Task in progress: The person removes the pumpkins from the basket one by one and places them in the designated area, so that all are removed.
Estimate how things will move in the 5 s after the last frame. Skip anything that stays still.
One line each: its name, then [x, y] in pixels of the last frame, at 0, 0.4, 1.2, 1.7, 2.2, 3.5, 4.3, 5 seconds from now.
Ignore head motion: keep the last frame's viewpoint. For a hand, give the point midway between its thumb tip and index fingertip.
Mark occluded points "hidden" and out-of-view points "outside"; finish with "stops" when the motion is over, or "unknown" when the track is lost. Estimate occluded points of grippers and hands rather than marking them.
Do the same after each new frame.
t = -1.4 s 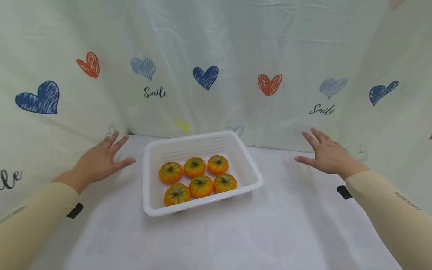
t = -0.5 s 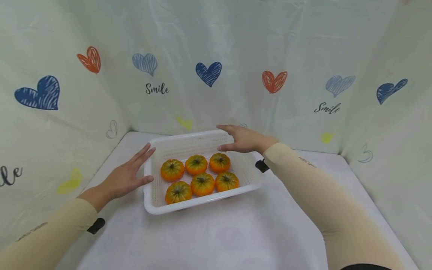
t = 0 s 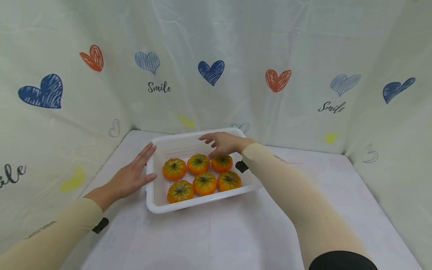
small orange pumpkin: [198, 164] [198, 164] [197, 165] [198, 157] [205, 147] [278, 162] stops
right hand: [201, 150] [196, 159] [196, 165] [197, 157] [204, 145] [280, 161] [279, 162] [282, 164]

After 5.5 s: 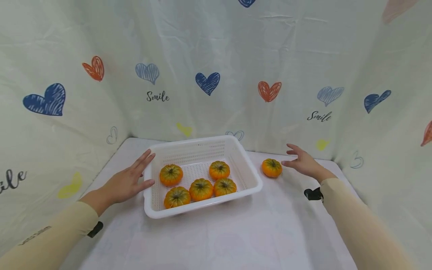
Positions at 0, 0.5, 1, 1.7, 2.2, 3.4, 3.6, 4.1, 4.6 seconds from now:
small orange pumpkin: [219, 170] [219, 170] [219, 170] [206, 168] [205, 168] [205, 167] [207, 165] [208, 161] [214, 155]
right hand: [283, 154] [238, 138] [220, 162] [207, 166] [202, 169] [203, 168] [204, 165] [207, 161] [212, 156]

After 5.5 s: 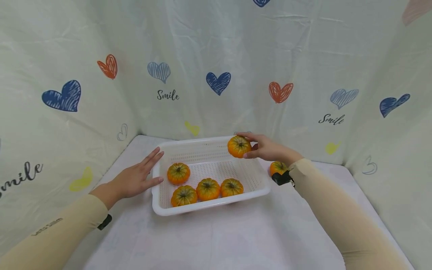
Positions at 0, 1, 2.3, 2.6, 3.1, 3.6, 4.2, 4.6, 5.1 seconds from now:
small orange pumpkin: [239, 146] [299, 155] [296, 173] stops
right hand: [238, 146] [300, 155] [297, 173] [298, 174] [303, 176] [310, 169] [285, 140] [251, 136] [219, 142]

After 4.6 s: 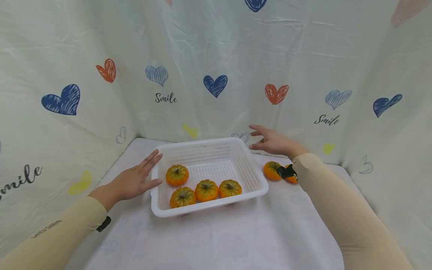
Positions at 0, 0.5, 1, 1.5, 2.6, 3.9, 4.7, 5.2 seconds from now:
small orange pumpkin: [177, 175] [177, 175] [177, 175] [177, 175] [177, 176] [202, 158] [255, 144] [285, 148]
right hand: [248, 137] [217, 144] [193, 157] [178, 169] [172, 176] [199, 158] [254, 142] [286, 147]

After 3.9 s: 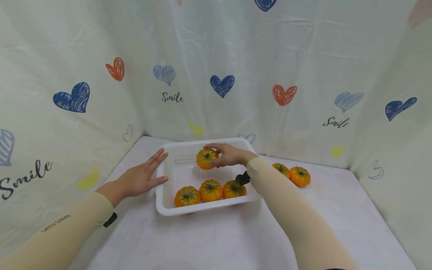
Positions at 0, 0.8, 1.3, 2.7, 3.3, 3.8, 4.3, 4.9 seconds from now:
small orange pumpkin: [207, 158] [261, 145] [292, 150] [322, 181] stops
right hand: [204, 158] [261, 143] [293, 149] [325, 179] [324, 179] [324, 179] [324, 179] [331, 182]

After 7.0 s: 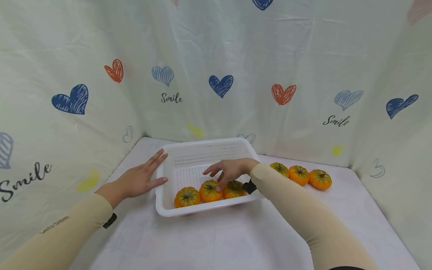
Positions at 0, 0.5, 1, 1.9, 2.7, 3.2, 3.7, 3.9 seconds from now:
small orange pumpkin: [211, 191] [210, 189] [209, 182] [208, 182] [215, 162] [233, 148] [269, 151] [280, 163]
right hand: [207, 185] [208, 187] [206, 181] [205, 182] [212, 162] [231, 148] [270, 152] [281, 161]

